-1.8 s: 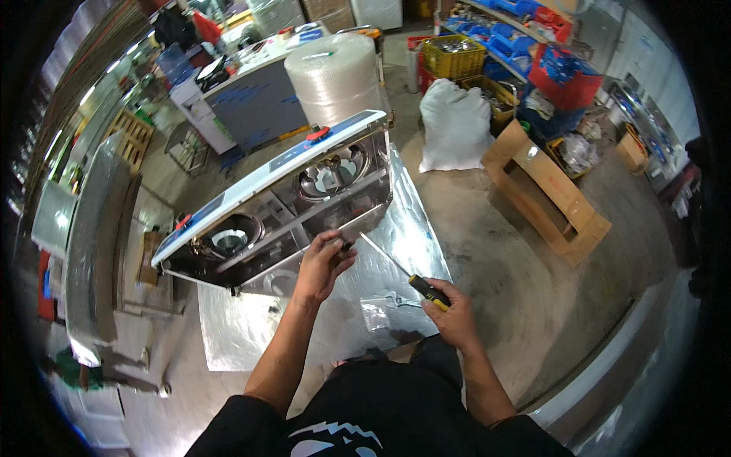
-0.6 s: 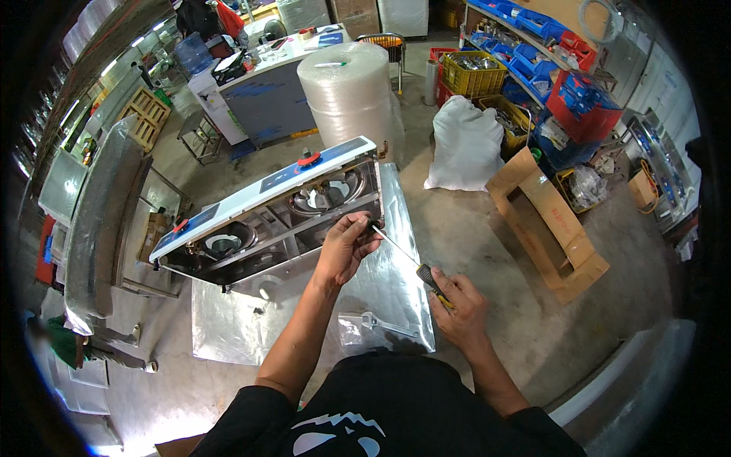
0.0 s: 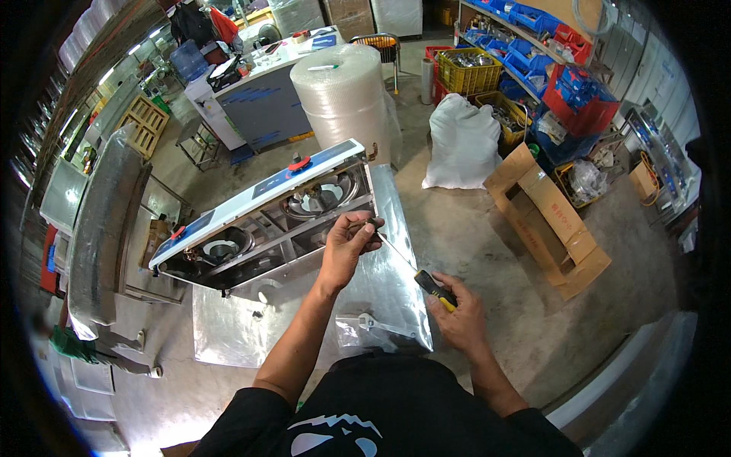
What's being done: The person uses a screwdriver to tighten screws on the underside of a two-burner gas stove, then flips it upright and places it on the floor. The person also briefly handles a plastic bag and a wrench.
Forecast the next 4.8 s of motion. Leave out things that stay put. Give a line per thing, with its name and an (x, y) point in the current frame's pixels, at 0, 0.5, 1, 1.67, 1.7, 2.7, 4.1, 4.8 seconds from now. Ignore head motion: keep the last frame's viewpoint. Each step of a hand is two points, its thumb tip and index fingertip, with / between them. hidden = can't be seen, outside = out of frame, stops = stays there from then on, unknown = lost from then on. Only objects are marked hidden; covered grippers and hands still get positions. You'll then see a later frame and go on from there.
black and yellow screwdriver: (418, 273) (422, 249) (417, 240) (418, 240) (419, 240) (427, 237) (414, 205) (409, 198)
black rubber stove foot: (376, 233) (380, 196) (377, 194) (375, 193) (376, 193) (385, 189) (385, 161) (380, 156)
left hand: (368, 224)/(368, 217) (371, 194)/(380, 190) (368, 190)/(378, 187) (366, 191)/(383, 191) (366, 190)/(384, 190) (376, 189)/(385, 184) (380, 164)/(380, 165) (377, 169)/(374, 142)
right hand: (431, 299)/(436, 275) (430, 280)/(436, 255) (425, 271)/(431, 245) (432, 271)/(437, 248) (432, 270)/(437, 247) (439, 263)/(445, 249) (418, 230)/(427, 214) (415, 224)/(426, 211)

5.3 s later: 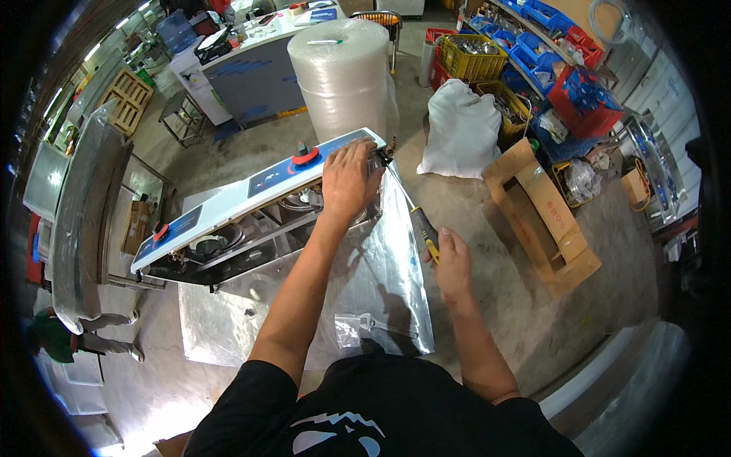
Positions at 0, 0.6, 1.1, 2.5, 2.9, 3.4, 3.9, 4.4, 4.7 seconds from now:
right hand: (434, 232)/(433, 235) (437, 227)/(426, 233) (442, 218)/(430, 226) (413, 238)/(426, 223) (424, 229)/(418, 230) (426, 227)/(416, 232) (430, 223)/(413, 230) (419, 227)/(406, 232) (405, 237)/(411, 232)

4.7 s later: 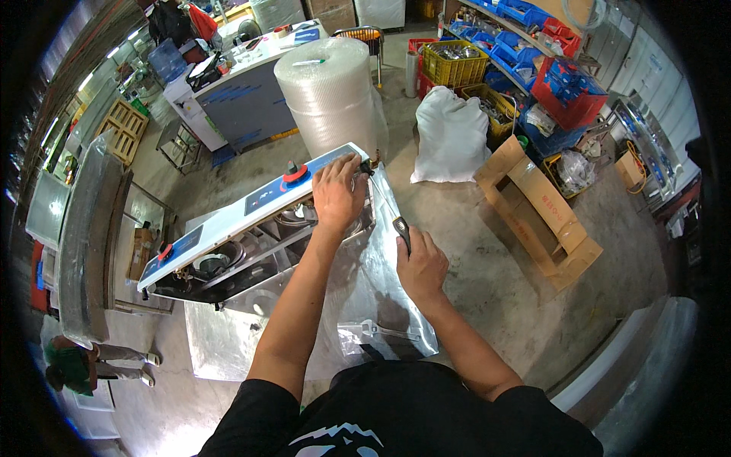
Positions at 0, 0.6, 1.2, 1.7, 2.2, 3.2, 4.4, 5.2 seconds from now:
black and yellow screwdriver: (397, 221) (389, 219) (396, 215) (406, 210) (410, 208) (467, 222) (398, 306) (423, 312)
small clear plastic bag: (352, 338) (352, 338) (352, 338) (352, 338) (352, 338) (352, 338) (382, 323) (405, 328)
left hand: (363, 177)/(357, 158) (360, 175)/(354, 157) (354, 182)/(352, 155) (363, 178)/(358, 155) (365, 175)/(365, 154) (273, 270)/(262, 257) (362, 326)/(369, 319) (407, 337)/(409, 330)
right hand: (394, 240)/(400, 234) (397, 237)/(401, 232) (413, 220)/(400, 230) (424, 215)/(416, 226) (425, 215)/(421, 223) (470, 234)/(469, 233) (383, 314)/(385, 313) (418, 329)/(419, 324)

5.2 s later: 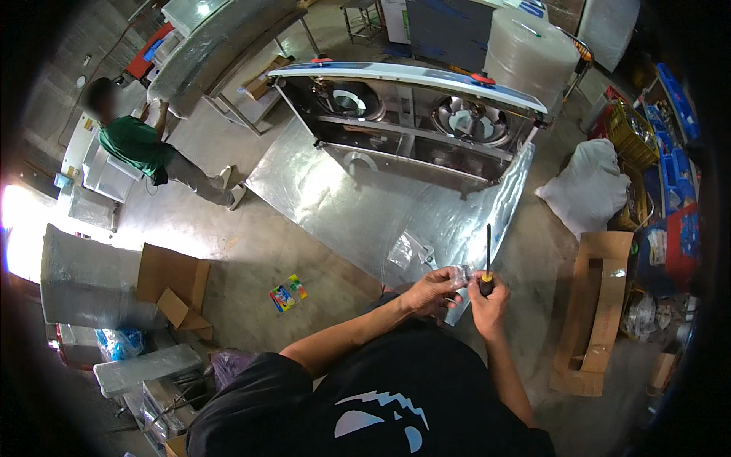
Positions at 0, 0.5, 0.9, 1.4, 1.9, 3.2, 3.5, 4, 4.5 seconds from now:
black and yellow screwdriver: (488, 272) (484, 253) (438, 230) (437, 234) (454, 241) (400, 215) (396, 213) (401, 236) (402, 235)
black rubber stove foot: hidden (427, 259) hidden hidden hidden (378, 171) (377, 173) (386, 189) (386, 187)
small clear plastic bag: (456, 278) (438, 255) (415, 245) (412, 226) (409, 217) stops
left hand: (456, 282)/(461, 280) (429, 252)/(436, 251) (404, 236)/(410, 236) (386, 229)/(393, 229) (377, 211)/(378, 219) (387, 163)/(388, 165) (386, 163)/(388, 166) (391, 177)/(394, 180) (390, 175)/(395, 178)
right hand: (472, 282)/(476, 280) (466, 257)/(468, 259) (423, 237)/(425, 237) (425, 241)/(427, 230) (441, 250)/(443, 242) (393, 228)/(406, 217) (393, 226)/(404, 212) (397, 249)/(409, 233) (398, 250)/(411, 234)

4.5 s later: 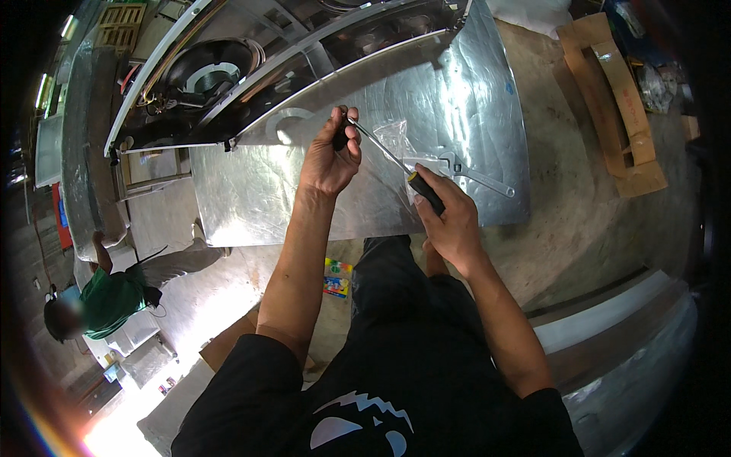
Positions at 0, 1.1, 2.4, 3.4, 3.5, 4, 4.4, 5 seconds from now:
black and yellow screwdriver: (411, 176) (346, 108) (322, 99) (321, 100) (319, 95) stops
black rubber stove foot: (340, 136) (305, 81) stops
left hand: (330, 113)/(341, 111) (299, 62)/(303, 60) (299, 61)/(308, 61) (304, 60)/(310, 62) (304, 58)/(310, 61) (306, 59)/(312, 65) stops
right hand: (421, 198)/(421, 166) (350, 125)/(357, 102) (319, 114)/(332, 109) (320, 108)/(328, 120) (321, 103)/(324, 118) (338, 104)/(330, 116) (328, 108)/(333, 114) (341, 106)/(322, 119)

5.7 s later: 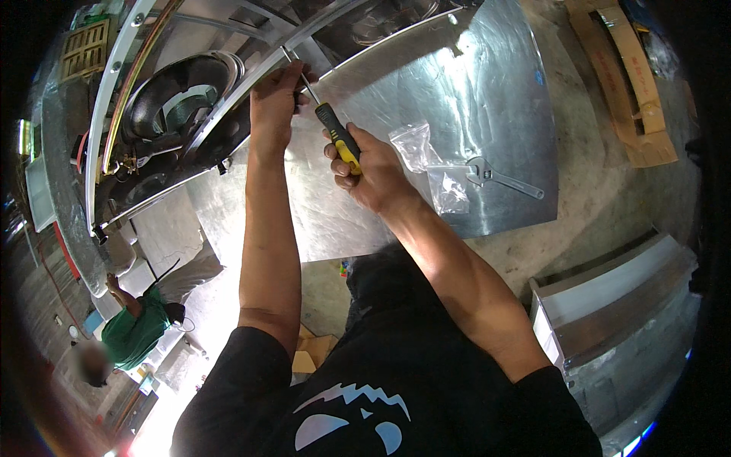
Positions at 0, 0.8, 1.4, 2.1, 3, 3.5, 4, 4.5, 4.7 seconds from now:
black and yellow screwdriver: (321, 107) (321, 109) (321, 110) (370, 148) (399, 166) (397, 164) (366, 127) (334, 97) (335, 97)
left hand: (293, 64)/(303, 67) (264, 71)/(264, 51) (259, 62)/(260, 49) (268, 37)/(269, 46) stops
right hand: (350, 123)/(335, 137) (324, 127)/(334, 140) (339, 113)/(327, 137) (388, 149)/(373, 171) (415, 168)/(399, 187) (412, 165)/(398, 186) (377, 142)/(375, 152) (345, 110)/(346, 120) (347, 109)/(347, 119)

